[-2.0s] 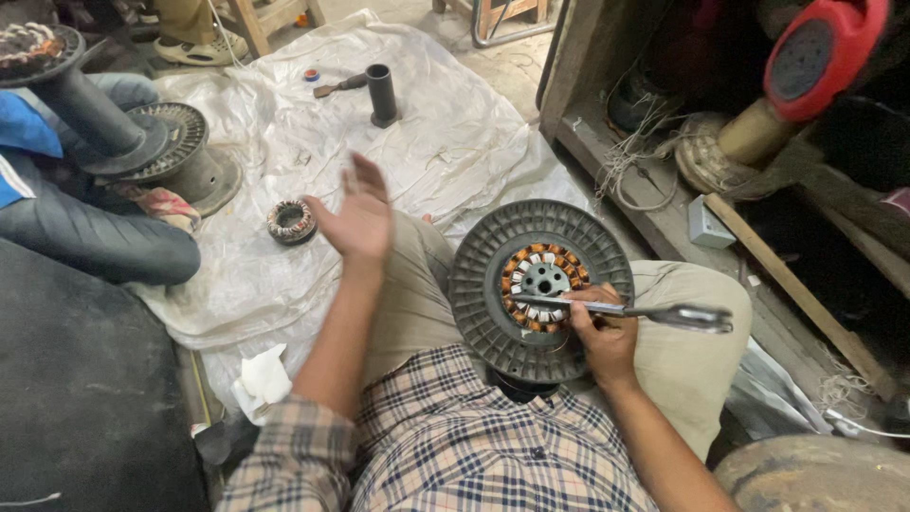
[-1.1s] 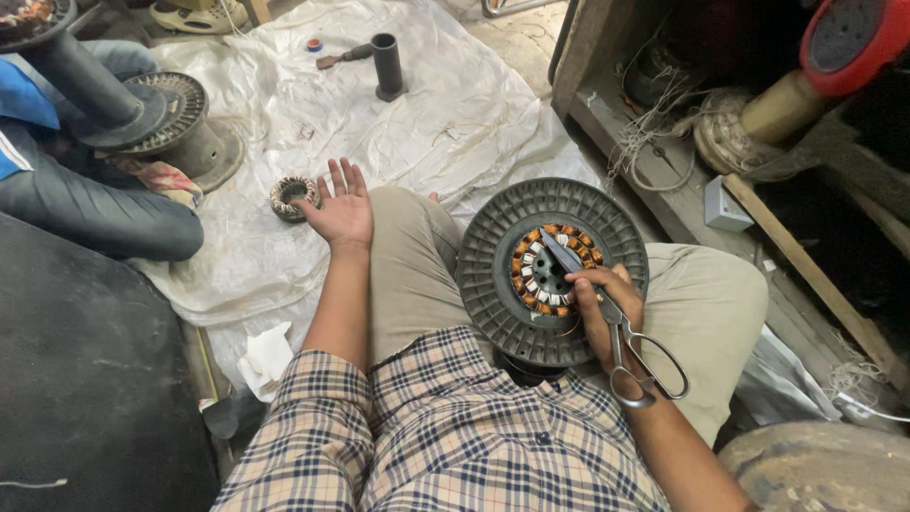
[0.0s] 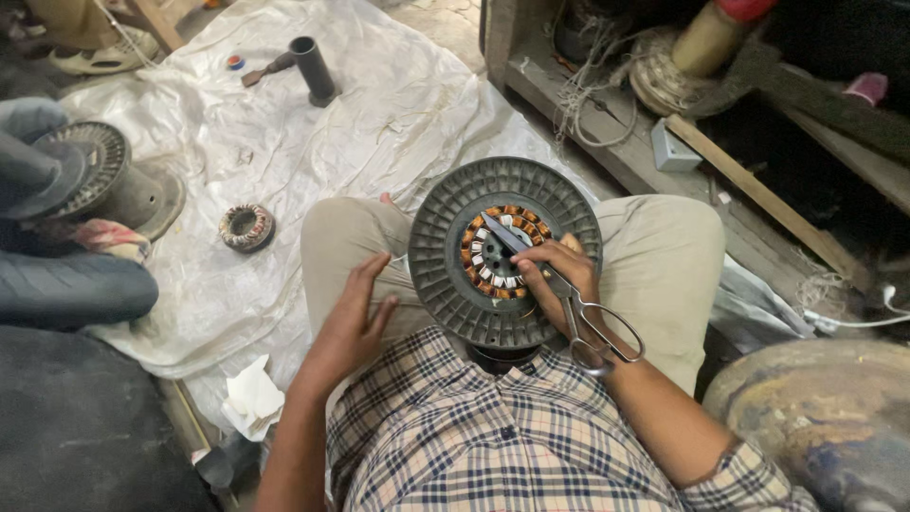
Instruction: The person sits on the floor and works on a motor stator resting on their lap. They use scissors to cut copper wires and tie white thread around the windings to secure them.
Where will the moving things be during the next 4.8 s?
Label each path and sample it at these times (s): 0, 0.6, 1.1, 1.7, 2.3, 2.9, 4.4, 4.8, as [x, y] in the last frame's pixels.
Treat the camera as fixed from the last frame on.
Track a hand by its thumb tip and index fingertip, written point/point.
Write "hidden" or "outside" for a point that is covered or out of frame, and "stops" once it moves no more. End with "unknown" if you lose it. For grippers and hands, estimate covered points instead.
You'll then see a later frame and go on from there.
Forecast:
large metal scissors: [559, 286] [555, 307] [530, 314] [573, 340] [584, 357] [565, 339] [551, 332] [511, 337]
left hand: [398, 300]/[388, 253] [529, 255]/[519, 237] [506, 236]/[515, 246] [529, 273]/[535, 254] [496, 263]/[489, 268] [468, 246]/[470, 260] [448, 244]/[460, 255] [433, 246]/[447, 264]
right hand: [518, 264]/[517, 260] [520, 288]/[544, 277] [566, 347]/[524, 350] [642, 356]/[598, 381] [679, 390]/[572, 379] [647, 347]/[557, 371] [606, 350]/[560, 374] [555, 393]/[538, 337]

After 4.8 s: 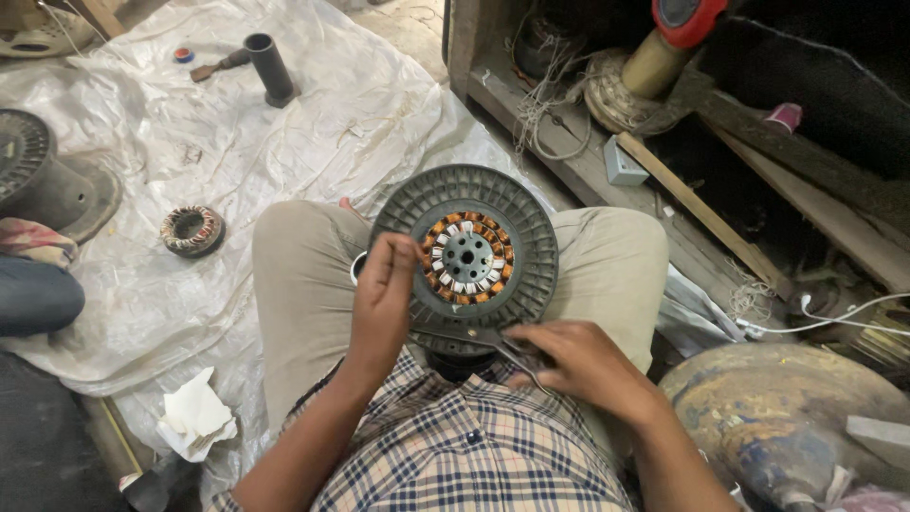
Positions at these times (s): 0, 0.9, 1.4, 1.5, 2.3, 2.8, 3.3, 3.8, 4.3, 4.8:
large metal scissors: [481, 337] [445, 348] stops
left hand: [404, 247]/[418, 264] [438, 301]/[457, 326] outside outside outside/[565, 503] [487, 261]/[490, 252] [478, 298]/[477, 280] [471, 283]/[462, 265] [474, 283]/[468, 269] [488, 295]/[486, 277]
right hand: [524, 391]/[508, 336] [501, 342]/[504, 327] [465, 327]/[466, 320] [459, 326]/[461, 319] [456, 338]/[460, 331] [477, 318]/[475, 309] [497, 291]/[491, 288] [491, 295]/[485, 285] [477, 304]/[479, 287] [490, 297]/[490, 287]

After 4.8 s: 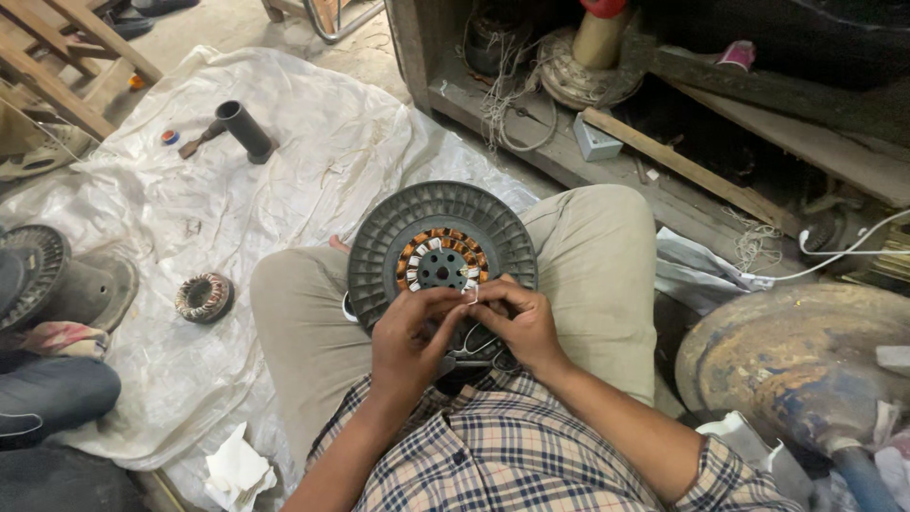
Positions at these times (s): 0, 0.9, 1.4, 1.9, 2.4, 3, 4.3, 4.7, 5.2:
left hand: [462, 311]/[456, 294] [456, 312]/[446, 296] [454, 317]/[444, 299] [452, 316]/[439, 292] [454, 324]/[446, 292] [449, 318]/[435, 286] [436, 308]/[415, 295] [454, 318]/[436, 298] [454, 322]/[436, 299]

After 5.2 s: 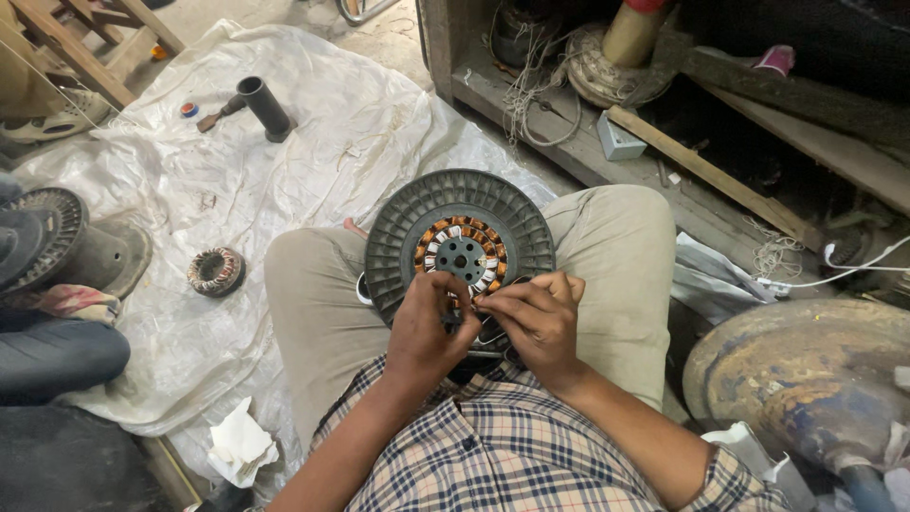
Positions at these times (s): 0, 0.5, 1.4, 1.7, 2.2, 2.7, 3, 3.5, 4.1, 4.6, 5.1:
left hand: [471, 312]/[455, 287] [467, 307]/[452, 284] [473, 311]/[454, 282] [472, 314]/[453, 288] [472, 314]/[453, 283] [472, 313]/[450, 285] [471, 312]/[449, 286] [460, 301]/[441, 276] [476, 314]/[455, 278] [450, 289]/[437, 269] [470, 338]/[479, 336]

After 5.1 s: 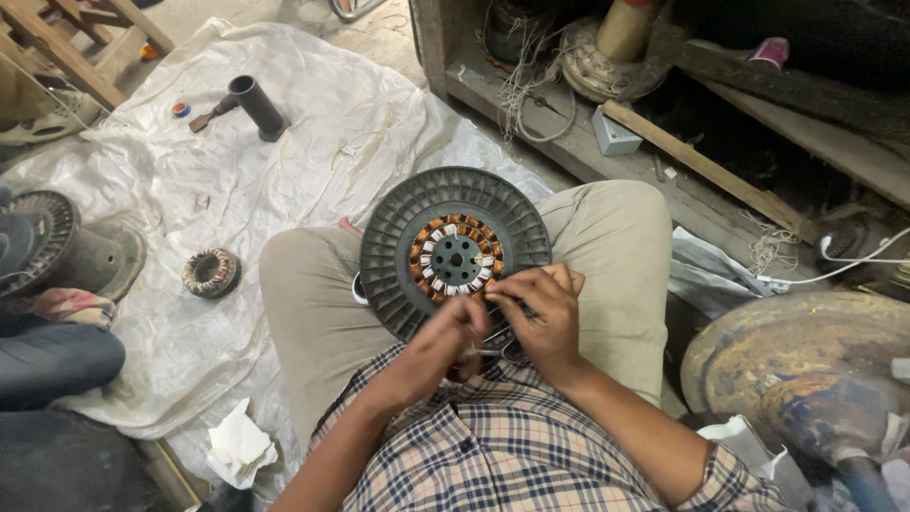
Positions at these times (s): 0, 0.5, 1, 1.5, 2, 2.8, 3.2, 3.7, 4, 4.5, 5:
spool of white thread: [358, 289] [358, 289] [358, 284] [357, 283] [359, 282] [269, 280] [435, 309] [430, 298] [396, 297] [352, 300] [435, 365]
left hand: [467, 334]/[476, 332] [324, 263]/[266, 218] [380, 304]/[359, 259] [383, 305]/[362, 260] [385, 306]/[362, 260] [304, 280]/[237, 274] [438, 337]/[385, 249] [418, 309]/[401, 276] [369, 292]/[372, 272] [312, 292]/[337, 278] [405, 345]/[433, 316]
right hand: [490, 297]/[492, 289] [493, 294]/[496, 284] [472, 301]/[474, 291] [481, 294]/[484, 285] [429, 210]/[430, 203] [529, 263]/[524, 251] [539, 316]/[494, 248] [490, 329]/[484, 331] [587, 286]/[572, 297] [720, 189]/[708, 196] [479, 349]/[457, 286]

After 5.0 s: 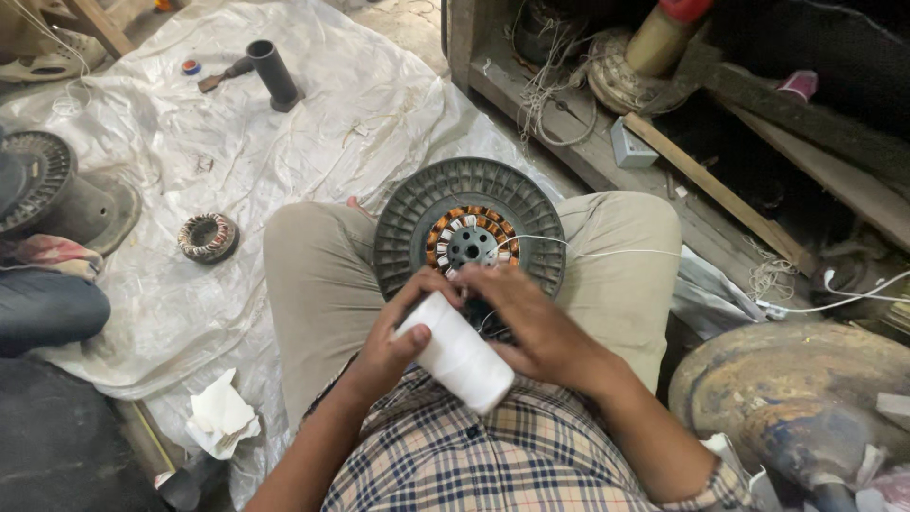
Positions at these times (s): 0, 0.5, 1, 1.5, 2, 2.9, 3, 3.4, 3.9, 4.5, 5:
large metal scissors: [491, 331] [491, 331] [491, 331] [491, 331] [491, 331] [491, 331] [494, 319] [462, 335] [509, 331] [482, 355] [479, 333]
spool of white thread: [455, 351] [400, 286] [260, 286] [461, 334] [353, 275] [415, 346] [429, 346] [428, 377] [419, 379] [411, 375] [423, 357]
left hand: [425, 328]/[449, 304] [348, 261]/[379, 260] [203, 266]/[241, 254] [424, 283]/[449, 283] [310, 248]/[331, 248] [404, 314]/[418, 304] [414, 317]/[430, 305] [408, 358]/[423, 341] [404, 370]/[421, 329] [396, 382]/[396, 294] [424, 359]/[377, 247]
right hand: [487, 343]/[475, 277] [599, 334]/[590, 328] [833, 231]/[815, 233] [555, 333]/[499, 280] [747, 250]/[716, 268] [548, 335]/[541, 322] [527, 359]/[508, 343] [513, 349]/[482, 321] [605, 365]/[555, 321] [580, 403]/[539, 348] [566, 395]/[531, 335]

